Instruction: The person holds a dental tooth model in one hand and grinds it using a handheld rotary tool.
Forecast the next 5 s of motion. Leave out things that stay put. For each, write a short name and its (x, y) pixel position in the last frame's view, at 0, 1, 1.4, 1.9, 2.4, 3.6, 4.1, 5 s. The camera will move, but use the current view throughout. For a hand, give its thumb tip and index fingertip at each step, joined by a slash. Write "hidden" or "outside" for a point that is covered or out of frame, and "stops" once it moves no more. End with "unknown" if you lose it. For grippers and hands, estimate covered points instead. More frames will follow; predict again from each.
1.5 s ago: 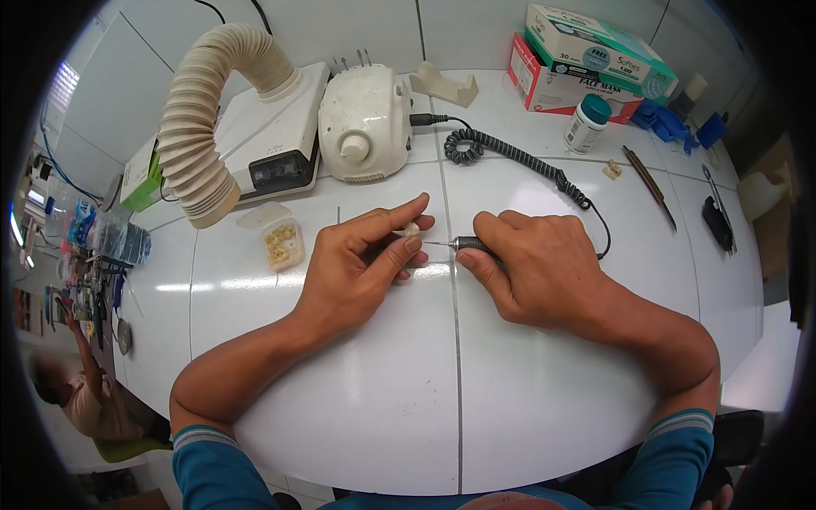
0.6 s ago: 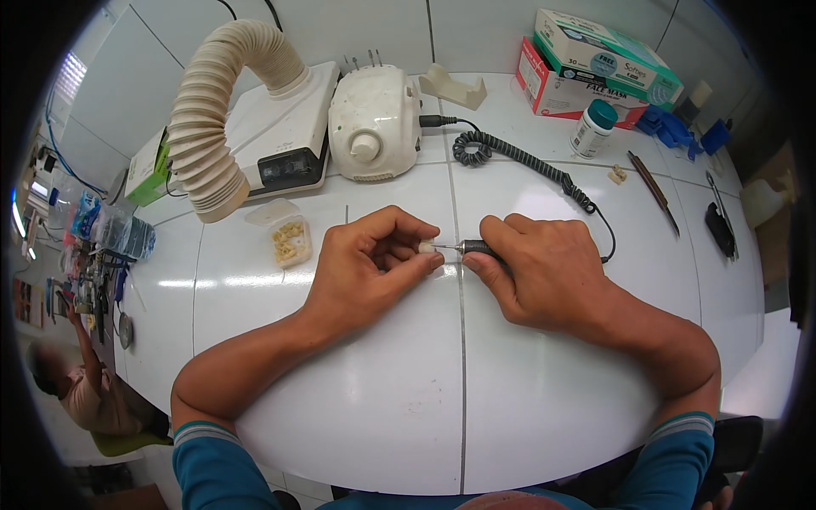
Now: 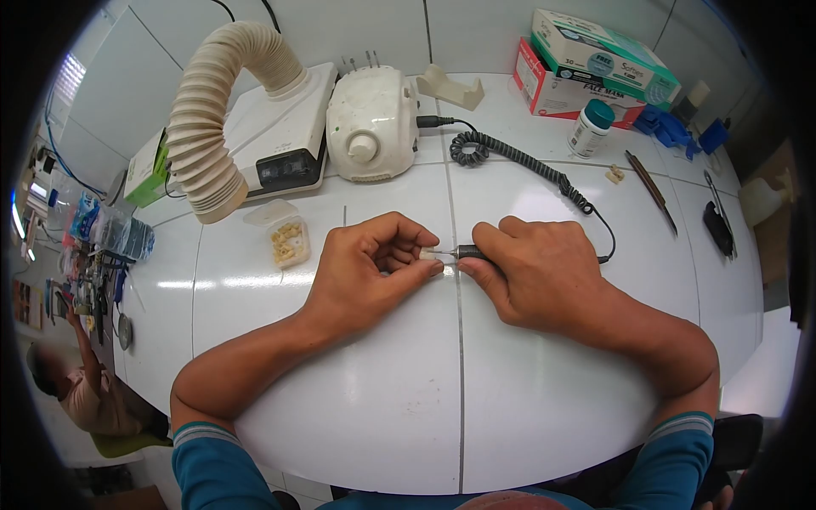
left hand: (438, 265)/(432, 247) (428, 264)/(426, 241) (429, 254)/(427, 232) (428, 257)/(432, 236) (427, 261)/(433, 241) (434, 269)/(430, 247) stops

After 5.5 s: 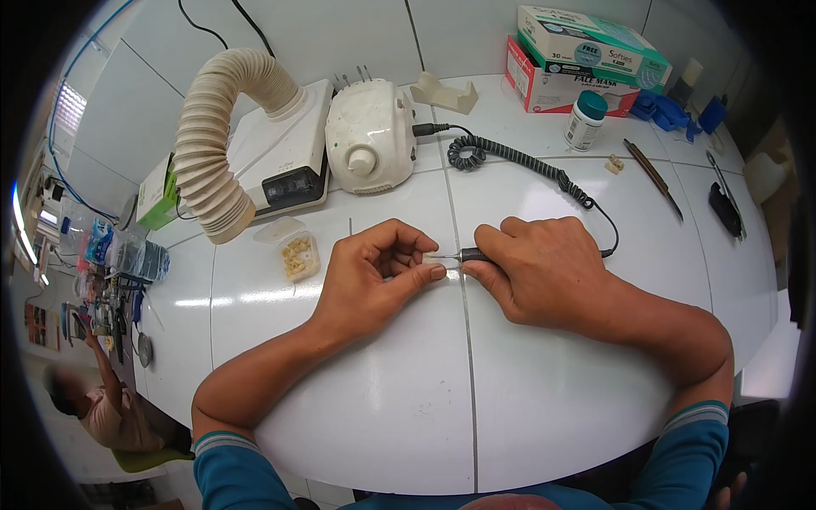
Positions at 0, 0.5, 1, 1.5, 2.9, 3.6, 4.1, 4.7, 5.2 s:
left hand: (437, 273)/(430, 252) (437, 273)/(430, 253) (430, 262)/(430, 233) (430, 260)/(432, 233) (436, 268)/(427, 243) (436, 269)/(423, 244) (433, 267)/(424, 242) (432, 268)/(426, 245) (436, 269)/(428, 248)

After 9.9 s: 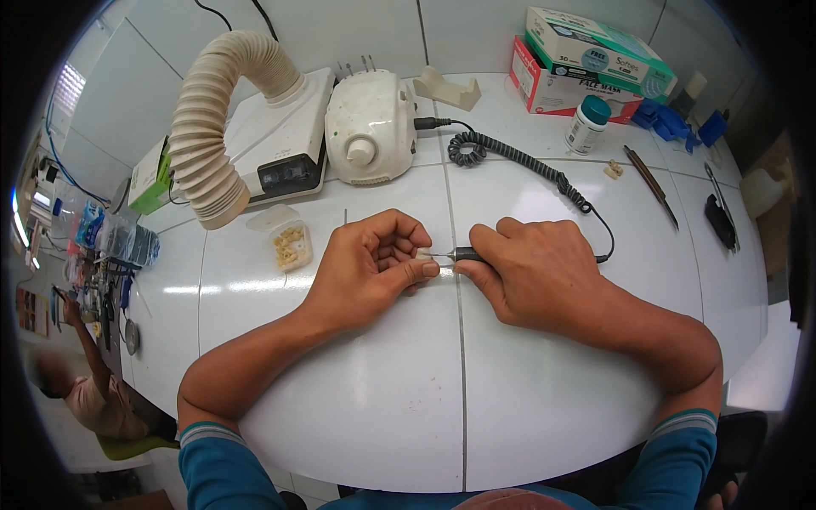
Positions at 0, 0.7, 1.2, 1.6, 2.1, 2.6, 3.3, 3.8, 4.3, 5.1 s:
left hand: (431, 267)/(423, 249) (432, 267)/(423, 249) (431, 267)/(422, 249) (429, 266)/(421, 248) (431, 259)/(426, 234) (427, 253)/(427, 227) (427, 254)/(429, 231) (433, 262)/(428, 238) (433, 265)/(423, 242) (434, 267)/(427, 247)

